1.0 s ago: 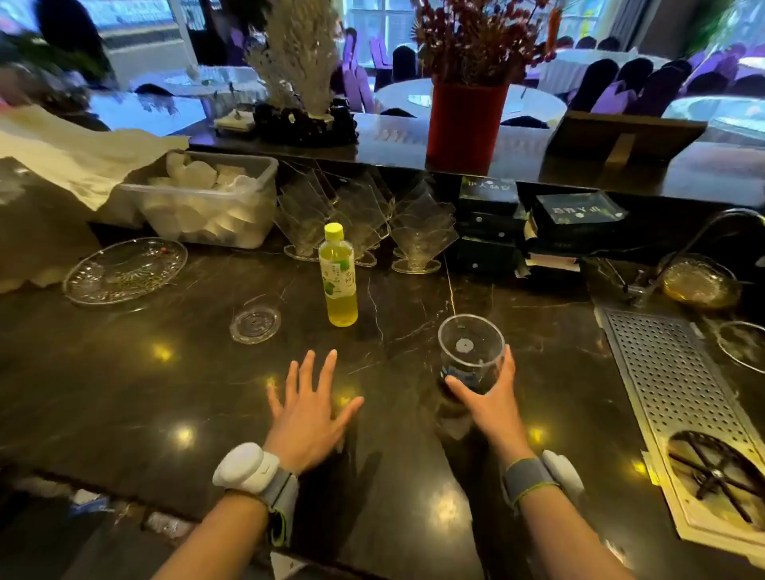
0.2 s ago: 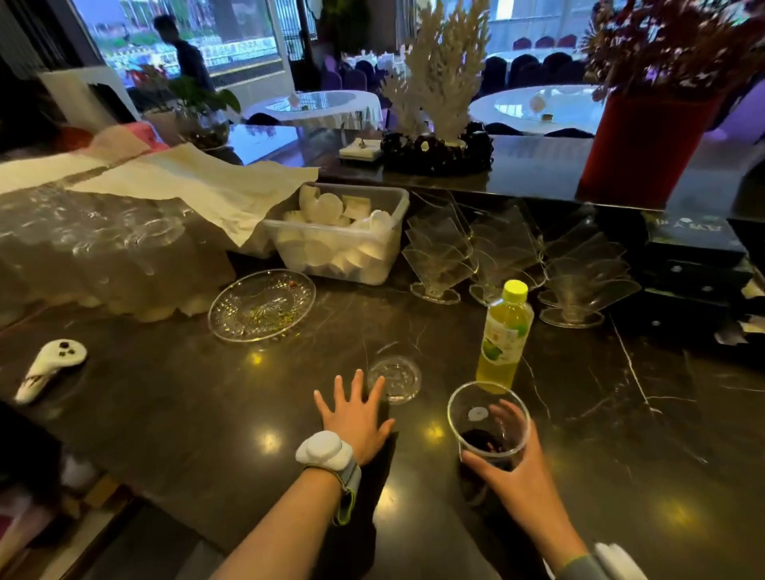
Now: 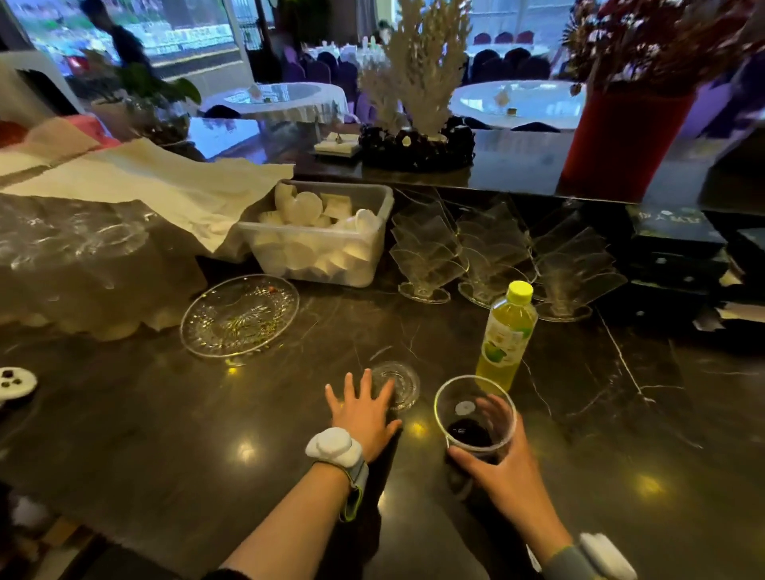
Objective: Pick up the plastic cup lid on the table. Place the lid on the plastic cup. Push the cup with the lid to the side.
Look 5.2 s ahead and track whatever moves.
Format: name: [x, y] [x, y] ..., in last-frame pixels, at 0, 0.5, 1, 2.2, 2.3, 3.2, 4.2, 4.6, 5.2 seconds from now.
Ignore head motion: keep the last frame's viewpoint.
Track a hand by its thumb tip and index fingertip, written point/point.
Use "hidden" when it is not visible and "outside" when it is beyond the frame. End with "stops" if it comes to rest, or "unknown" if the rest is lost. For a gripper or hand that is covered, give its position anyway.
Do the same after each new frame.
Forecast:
clear plastic cup lid: [394, 386] [390, 375] [450, 373] [465, 407] [464, 407] [463, 407] [464, 410] [466, 410] [471, 407]
left hand: [398, 417]/[390, 375] [402, 395]/[395, 383] [424, 382]/[421, 380] [447, 414]/[430, 414] [447, 414]/[431, 413] [463, 363]/[464, 367] [457, 362]/[469, 374] [490, 423]/[467, 360] [505, 440]/[473, 368]
right hand: [446, 455]/[482, 393] [441, 450]/[477, 393] [449, 463]/[496, 376] [488, 397]/[481, 371] [489, 396]/[479, 374] [496, 387]/[475, 367] [490, 388]/[470, 376] [504, 381]/[486, 361] [496, 392]/[478, 374]

